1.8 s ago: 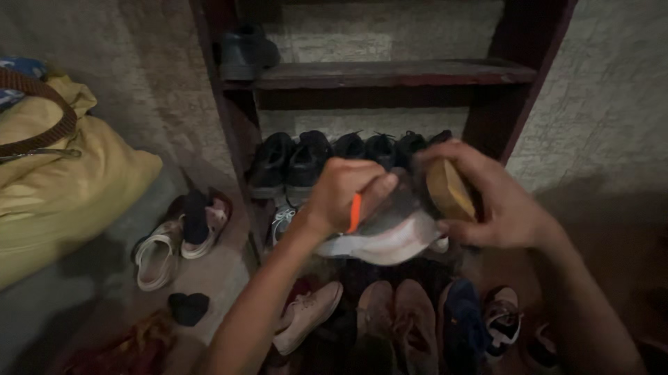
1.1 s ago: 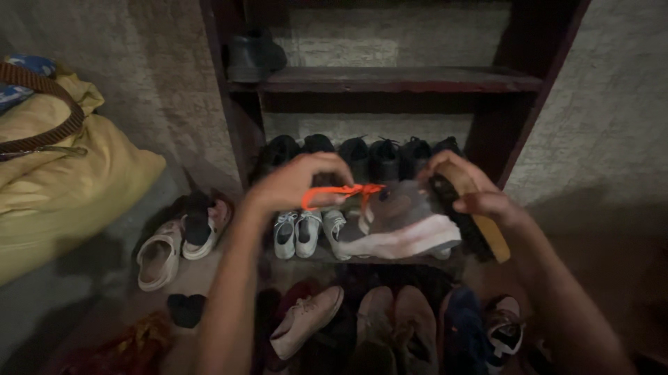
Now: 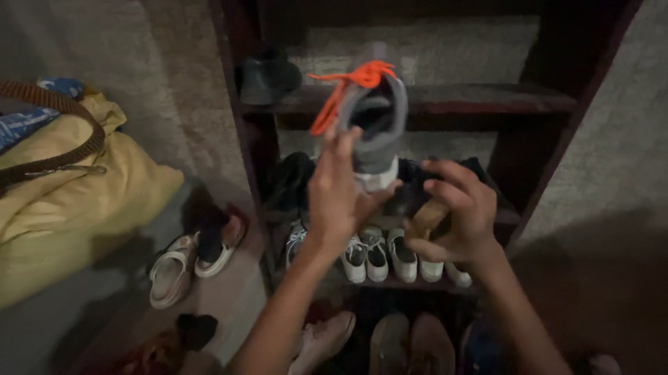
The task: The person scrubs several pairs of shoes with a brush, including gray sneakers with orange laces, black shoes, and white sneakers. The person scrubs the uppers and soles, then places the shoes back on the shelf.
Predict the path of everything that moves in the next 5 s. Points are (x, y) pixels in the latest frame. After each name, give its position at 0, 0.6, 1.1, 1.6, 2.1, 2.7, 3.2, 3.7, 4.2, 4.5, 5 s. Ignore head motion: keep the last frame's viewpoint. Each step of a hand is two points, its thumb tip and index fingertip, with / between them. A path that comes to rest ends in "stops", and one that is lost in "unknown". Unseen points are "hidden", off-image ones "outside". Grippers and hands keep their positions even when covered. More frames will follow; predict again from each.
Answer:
gray sneaker with orange laces: (372, 123) (326, 64) (325, 58) stops
wooden shoe brush: (428, 221) (403, 212) (374, 186) (347, 122) (322, 146) (455, 190) (493, 201) (622, 340) hidden hidden hidden
left hand: (400, 182)/(356, 127) (348, 95)/(307, 41) (351, 87)/(295, 26) (331, 81)/(298, 41) (344, 81)/(297, 40) (388, 155)/(372, 138) (459, 228)/(473, 208) (589, 370)/(584, 332) outside outside outside
right hand: (402, 223)/(431, 183) (382, 216)/(403, 175) (358, 178)/(362, 128) (321, 99)/(337, 57) (297, 134)/(298, 71) (443, 163)/(453, 115) (488, 178)/(516, 127) (585, 350)/(651, 334) outside outside outside

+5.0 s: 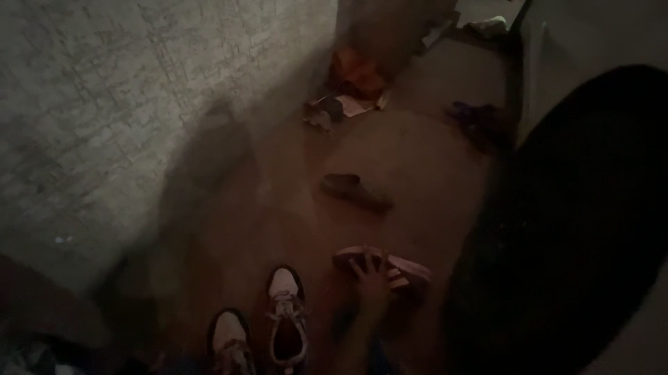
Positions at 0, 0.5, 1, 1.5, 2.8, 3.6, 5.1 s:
gray sneaker with orange laces: (384, 270) (349, 289) hidden hidden hidden hidden hidden
left hand: (394, 280)/(387, 251) (360, 280)/(360, 263) outside unknown
right hand: (403, 350)/(418, 330) (389, 351)/(400, 335) (274, 373)/(284, 350) outside unknown

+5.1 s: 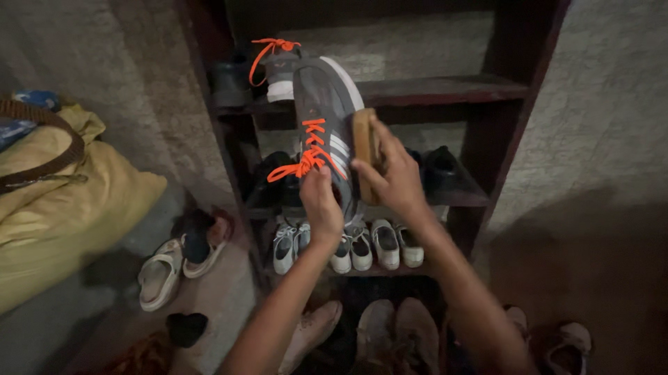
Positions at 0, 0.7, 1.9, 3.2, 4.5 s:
gray sneaker with orange laces: (326, 135) (324, 146) (303, 138) (303, 129) (316, 126)
wooden shoe brush: (364, 154) (339, 195) (353, 145) (344, 143) (347, 140)
left hand: (322, 168)/(333, 177) (311, 165)/(325, 162) (306, 169)/(304, 154) (309, 174)/(312, 161) (333, 186)/(323, 179)
right hand: (349, 166)/(373, 115) (348, 234)/(336, 159) (355, 179)/(359, 131) (354, 185)/(348, 127) (355, 183)/(354, 123)

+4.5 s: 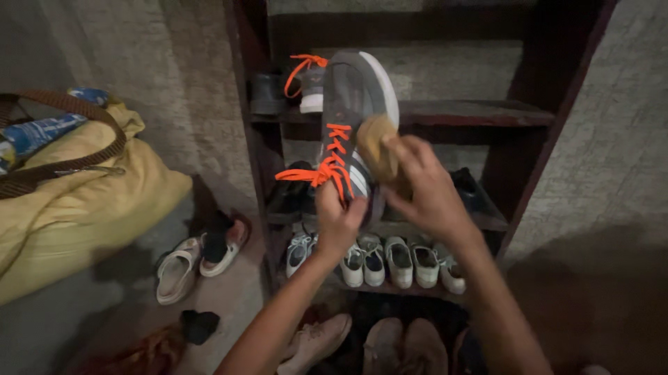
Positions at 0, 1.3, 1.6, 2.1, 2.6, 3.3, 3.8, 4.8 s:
gray sneaker with orange laces: (350, 135) (360, 150) (367, 173) (361, 162) (363, 162) (374, 170) (360, 160) (354, 160)
wooden shoe brush: (380, 151) (382, 172) (396, 136) (396, 147) (390, 140) (414, 125) (391, 138) (377, 169)
left hand: (361, 195)/(352, 187) (376, 200)/(363, 204) (387, 219)/(372, 213) (381, 212)/(366, 216) (379, 208)/(368, 210) (386, 220)/(376, 211) (374, 210)/(359, 202) (357, 214)/(361, 195)
right hand: (384, 192)/(389, 135) (396, 200)/(383, 160) (396, 173)/(403, 134) (395, 182)/(402, 137) (386, 177)/(399, 133) (409, 160)/(422, 118) (407, 164)/(398, 123) (378, 202)/(391, 127)

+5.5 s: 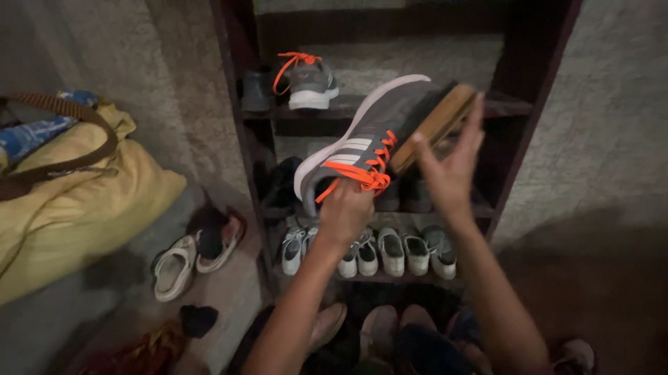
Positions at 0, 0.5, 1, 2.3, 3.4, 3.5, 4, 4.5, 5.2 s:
gray sneaker with orange laces: (365, 146) (380, 142) (370, 130) (350, 141) (349, 151) (347, 149) (351, 156) (360, 151) (355, 160)
wooden shoe brush: (433, 127) (450, 123) (406, 148) (391, 137) (405, 130) (400, 131) (403, 129) (407, 119) (394, 127)
left hand: (364, 195)/(370, 180) (386, 189)/(384, 174) (379, 180)/(374, 170) (369, 195)/(372, 180) (359, 201)/(374, 183) (359, 200)/(372, 183) (366, 200)/(383, 183) (376, 200)/(383, 187) (376, 199)/(378, 187)
right hand: (414, 138)/(482, 96) (435, 134)/(500, 95) (408, 183)/(415, 122) (417, 159)/(392, 138) (420, 159)/(403, 127) (417, 159)/(399, 130) (414, 153)/(402, 130) (408, 145)/(409, 114) (397, 156)/(396, 128)

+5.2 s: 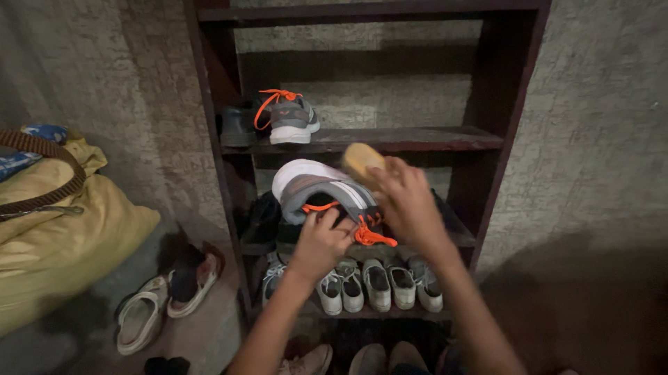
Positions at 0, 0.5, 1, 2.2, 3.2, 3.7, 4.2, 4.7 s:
gray sneaker with orange laces: (332, 198) (338, 195) (340, 198) (365, 213) (340, 202) (311, 184) (314, 181) (369, 220)
wooden shoe brush: (367, 167) (401, 165) (345, 179) (339, 192) (406, 166) (334, 201) (357, 227) (405, 156)
left hand: (354, 236)/(355, 223) (346, 234)/(352, 218) (353, 231)/(353, 216) (363, 254)/(368, 245) (329, 232)/(335, 216) (310, 207)/(303, 193) (315, 203)/(305, 189) (380, 212)/(363, 207)
right hand: (372, 194)/(369, 167) (404, 185)/(404, 160) (355, 205)/(353, 176) (357, 219)/(343, 197) (399, 182)/(415, 153) (332, 228)/(336, 186) (355, 247)/(355, 175) (401, 175)/(414, 139)

